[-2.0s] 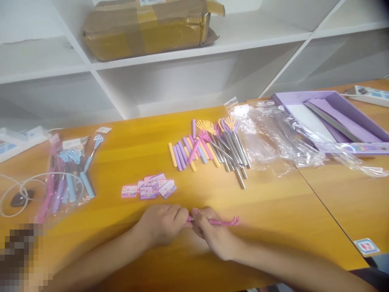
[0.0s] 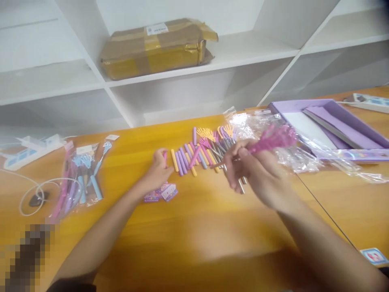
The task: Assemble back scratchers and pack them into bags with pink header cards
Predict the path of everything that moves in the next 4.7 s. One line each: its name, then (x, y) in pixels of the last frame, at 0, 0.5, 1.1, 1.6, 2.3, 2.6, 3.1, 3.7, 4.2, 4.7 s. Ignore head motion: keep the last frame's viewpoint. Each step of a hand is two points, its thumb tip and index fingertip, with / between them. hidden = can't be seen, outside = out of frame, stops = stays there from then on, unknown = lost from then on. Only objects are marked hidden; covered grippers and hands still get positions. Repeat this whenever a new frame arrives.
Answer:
pink back scratcher with metal shaft: (255, 149) (237, 148) (233, 152) (237, 150) stops
pink handle grip: (165, 159) (171, 164) stops
blue back scratcher with metal shaft: (81, 169) (81, 169) hidden hidden (181, 220) (179, 222) (180, 225) (177, 223) (177, 227) (177, 217)
blue handle grip: (82, 190) (82, 190) hidden hidden (165, 257) (162, 255) (161, 256) (155, 251) (153, 255) (157, 246)
clear plastic bag: (82, 175) (82, 175) hidden hidden (174, 234) (172, 234) (172, 236) (169, 234) (170, 235) (171, 227)
pink header card: (85, 149) (85, 149) (85, 149) (125, 167) (186, 193) (188, 193) (190, 196) (191, 197) (194, 198) (193, 192)
left hand: (170, 168)/(167, 153) (172, 167)/(172, 162) (113, 152)/(110, 149) (107, 155)/(104, 150) (187, 209)/(193, 208) (190, 209)/(192, 209) (193, 215)/(192, 220) (190, 209)/(190, 217) (192, 214)/(193, 219) (187, 205)/(189, 209)
right hand: (237, 149)/(234, 162) (232, 137)/(235, 141) (230, 140)/(235, 143) (223, 134)/(228, 141) (195, 198)/(196, 200) (196, 197)/(193, 191) (199, 198)/(196, 197) (201, 193)/(200, 182) (203, 191)/(200, 183) (207, 180)/(208, 178)

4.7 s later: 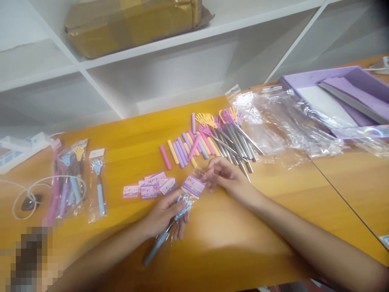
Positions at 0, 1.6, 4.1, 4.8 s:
blue back scratcher with metal shaft: (176, 217) (174, 220) (199, 182) (216, 212)
blue handle grip: (156, 247) (149, 243) (183, 208) (184, 212)
pink header card: (193, 187) (165, 187) stops
left hand: (187, 201)/(190, 205) (180, 228)/(192, 225) (181, 210)/(178, 221) (191, 212)/(183, 212)
right hand: (208, 173)/(209, 170) (192, 196)/(210, 199) (217, 175)/(223, 186) (191, 202)/(202, 220)

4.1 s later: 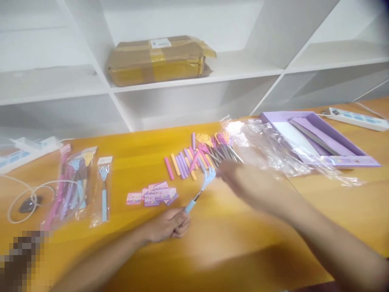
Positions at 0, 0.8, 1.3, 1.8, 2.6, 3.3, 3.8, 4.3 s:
blue back scratcher with metal shaft: (201, 189) (216, 217) (221, 217) (226, 186) (231, 150) (219, 153) stops
blue handle grip: (187, 211) (186, 217) (188, 219) (171, 197) (165, 161) (168, 164) stops
blue handle grip: (104, 205) (104, 205) (104, 205) (104, 205) (104, 205) (104, 205) (104, 205) (96, 211)
left hand: (186, 212)/(181, 225) (193, 218)/(184, 219) (194, 220)/(182, 222) (174, 198)/(169, 203) (167, 166)/(165, 158) (167, 168)/(170, 160) (117, 159)/(113, 160) (119, 168)/(119, 171)
right hand: (216, 184)/(221, 193) (195, 206)/(203, 225) (200, 205)/(220, 221) unknown

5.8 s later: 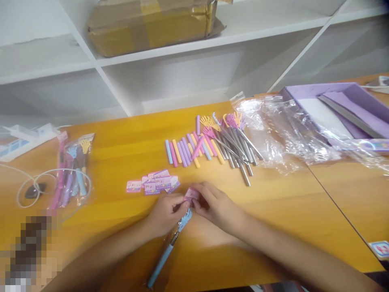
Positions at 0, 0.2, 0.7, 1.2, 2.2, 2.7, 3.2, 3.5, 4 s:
blue back scratcher with metal shaft: (181, 225) (181, 226) (182, 226) (183, 232) (172, 232) (171, 236) (171, 237) (168, 238) (152, 246)
blue handle grip: (161, 264) (163, 265) (163, 265) (168, 267) (147, 263) (146, 270) (149, 267) (143, 265) (128, 262)
clear plastic bag: (172, 241) (173, 242) (173, 241) (175, 246) (163, 242) (163, 246) (164, 246) (157, 247) (150, 248)
pink header card: (192, 195) (189, 193) (187, 192) (189, 196) (191, 203) (189, 208) (191, 205) (191, 206) (173, 190)
left hand: (188, 201)/(183, 215) (187, 200)/(181, 214) (186, 201)/(183, 213) (190, 210)/(192, 216) (189, 199)/(180, 212) (190, 202)/(184, 214) (195, 211)/(180, 210) (194, 215)/(183, 210) (187, 237)/(188, 227)
right hand: (195, 200)/(191, 190) (196, 198)/(194, 196) (195, 200)/(189, 194) (197, 197)/(193, 199) (195, 203)/(195, 194) (201, 197)/(195, 197) (197, 202)/(197, 206) (193, 201)/(197, 206) (176, 182)/(178, 180)

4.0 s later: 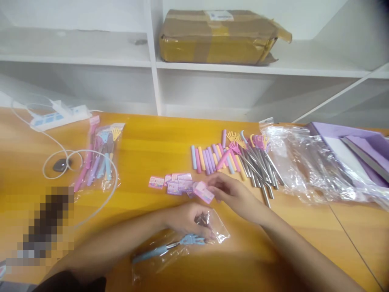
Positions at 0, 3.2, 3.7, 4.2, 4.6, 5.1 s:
blue back scratcher with metal shaft: (179, 243) (245, 208) (234, 189) (247, 223) (244, 220) (244, 224)
blue handle grip: (150, 254) (213, 215) (213, 206) (213, 213) (213, 209) (210, 218)
pink header card: (204, 193) (190, 191) stops
left hand: (221, 242)/(214, 233) (219, 217)/(205, 226) (213, 204)/(206, 219) (212, 213)/(215, 213) (211, 210)/(219, 204) (220, 223)/(205, 223)

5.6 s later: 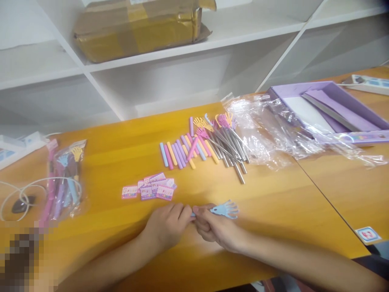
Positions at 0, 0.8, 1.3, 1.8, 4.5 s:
blue back scratcher with metal shaft: (211, 211) (227, 223) (236, 239) (322, 169) (221, 137)
blue handle grip: (184, 215) (184, 226) (166, 201) (149, 179) (178, 152)
bagged blue back scratcher with header card: (70, 182) (70, 182) (70, 182) (70, 182) (109, 189)
left hand: (191, 214)/(185, 220) (189, 230)/(179, 235) unknown
right hand: (194, 209)/(209, 221) (207, 215)/(224, 236) (218, 235)/(243, 265) (291, 161)/(287, 184) (195, 168)/(195, 174)

